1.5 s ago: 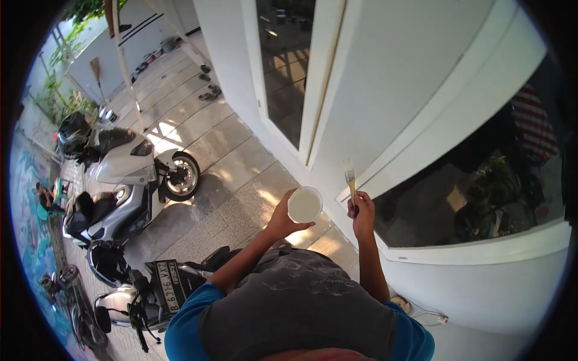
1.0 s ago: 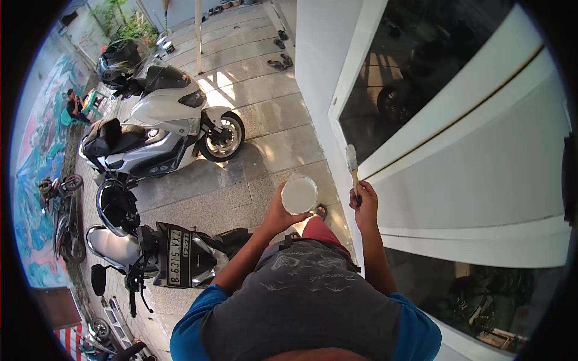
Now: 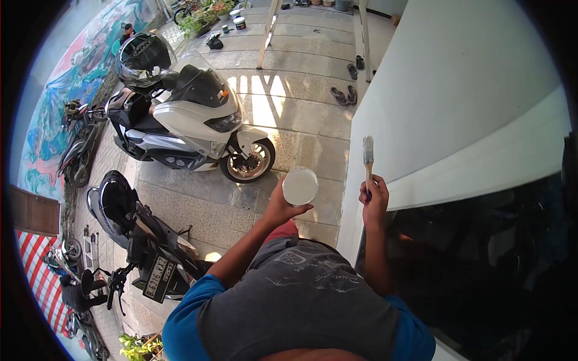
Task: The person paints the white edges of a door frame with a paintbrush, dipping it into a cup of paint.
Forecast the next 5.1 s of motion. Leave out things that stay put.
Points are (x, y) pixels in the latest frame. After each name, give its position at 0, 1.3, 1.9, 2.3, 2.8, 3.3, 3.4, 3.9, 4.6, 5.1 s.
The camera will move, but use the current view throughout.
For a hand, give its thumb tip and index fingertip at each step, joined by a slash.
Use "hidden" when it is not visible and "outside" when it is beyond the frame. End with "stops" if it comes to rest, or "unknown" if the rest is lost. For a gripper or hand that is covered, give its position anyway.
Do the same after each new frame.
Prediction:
plastic cup of white paint: (300, 187) (310, 34) (338, 18) (357, 12) (387, 15) (412, 20) (414, 20) (424, 17) (447, 31) (451, 33)
paintbrush with purple-tipped handle: (368, 166) (357, 35) (378, 27) (383, 27) (403, 27) (422, 36) (426, 35) (437, 28) (448, 37) (453, 34)
left hand: (310, 207)/(295, 173) (318, 41)/(308, 31) (340, 24)/(338, 18) (357, 15)/(359, 11) (385, 18)/(389, 15) (409, 21)/(417, 20) (410, 21)/(420, 21) (419, 15)/(431, 20) (442, 29)/(452, 35) (446, 30)/(455, 36)
right hand: (370, 180)/(368, 177) (355, 40)/(356, 40) (373, 29)/(375, 31) (378, 27)/(380, 29) (398, 27)/(400, 28) (415, 33)/(418, 36) (420, 33)/(422, 36) (433, 27)/(435, 29) (449, 39)/(451, 39) (453, 40)/(454, 39)

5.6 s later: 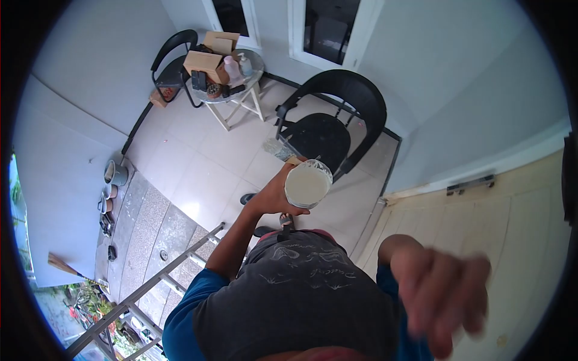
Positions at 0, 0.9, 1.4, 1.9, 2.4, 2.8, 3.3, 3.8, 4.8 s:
plastic cup of white paint: (308, 184) (269, 105) (264, 67) (233, 51) (256, 49) (300, 48) (326, 57) (337, 59) (348, 69)
paintbrush with purple-tipped handle: (291, 159) (254, 91) (253, 56) (230, 40) (256, 37) (299, 36) (323, 44) (336, 46) (346, 54)
black chair with curved backrest: (327, 125) (327, 125) (327, 125) (327, 125) (327, 125) (335, 126) (337, 121) (346, 126) (369, 123)
left hand: (308, 215)/(309, 162) (271, 128)/(268, 91) (263, 82)/(265, 58) (228, 62)/(240, 43) (251, 61)/(266, 41) (298, 60)/(309, 40) (328, 71)/(331, 52) (338, 72)/(343, 54) (346, 82)/(354, 64)
right hand: (447, 353)/(444, 333) outside outside (281, 63)/(282, 64) (321, 137)/(327, 140) (353, 159)/(365, 167) (351, 155)/(359, 163) (350, 173)/(354, 178) (367, 189)/(363, 199)

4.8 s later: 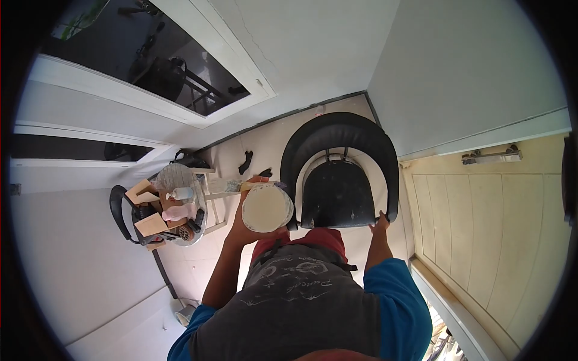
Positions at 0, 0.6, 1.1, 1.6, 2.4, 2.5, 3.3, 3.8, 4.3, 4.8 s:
plastic cup of white paint: (267, 208) (268, 207) (235, 199) (175, 195) (183, 187) (188, 186) (231, 176) (231, 174) (224, 167) (211, 161)
paintbrush with purple-tipped handle: (245, 186) (246, 185) (215, 174) (160, 179) (169, 169) (175, 167) (221, 154) (252, 102) (240, 35) (153, 114)
black chair with curved backrest: (339, 175) (342, 172) (300, 182) (295, 174) (329, 164) (341, 160) (301, 182) stops
left hand: (285, 235)/(266, 183) (284, 237)/(267, 181) (247, 227)/(232, 174) (187, 216)/(169, 178) (191, 211)/(179, 168) (197, 210)/(185, 167) (241, 207)/(227, 154) (247, 208)/(219, 143) (237, 199)/(224, 149) (230, 191)/(197, 144)
right hand: (382, 208)/(384, 214) (388, 186)/(391, 187) (307, 202)/(318, 196) (293, 193)/(313, 191) (303, 191)/(321, 192) (310, 189)/(328, 190) (251, 163)/(245, 154) (271, 131)/(267, 132) (283, 20)/(279, 19) (150, 83)/(141, 60)

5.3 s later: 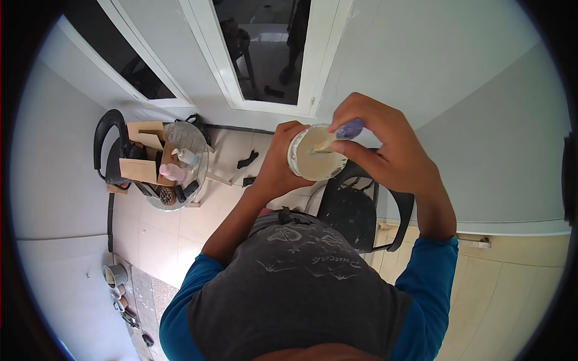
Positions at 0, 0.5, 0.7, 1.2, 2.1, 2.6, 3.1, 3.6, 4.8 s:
plastic cup of white paint: (317, 153) (317, 154) (318, 154) (319, 155) (309, 124) (288, 68) (271, 58) (277, 57) (293, 71)
paintbrush with purple-tipped handle: (332, 140) (324, 145) (327, 145) (338, 163) (342, 118) (327, 60) (343, 22) outside outside
left hand: (318, 179)/(310, 128) (322, 179)/(316, 130) (323, 180)/(316, 130) (322, 178)/(317, 135) (312, 147)/(306, 108) (292, 87)/(285, 58) (274, 75)/(270, 51) (284, 72)/(275, 51) (307, 86)/(289, 65)
right hand: (336, 145)/(336, 128) (326, 155)/(329, 143) (328, 157)/(328, 140) (342, 168)/(349, 161) (350, 119)/(358, 115) (343, 66)/(340, 64) (357, 29)/(357, 28) (361, 8)/(364, 1) outside

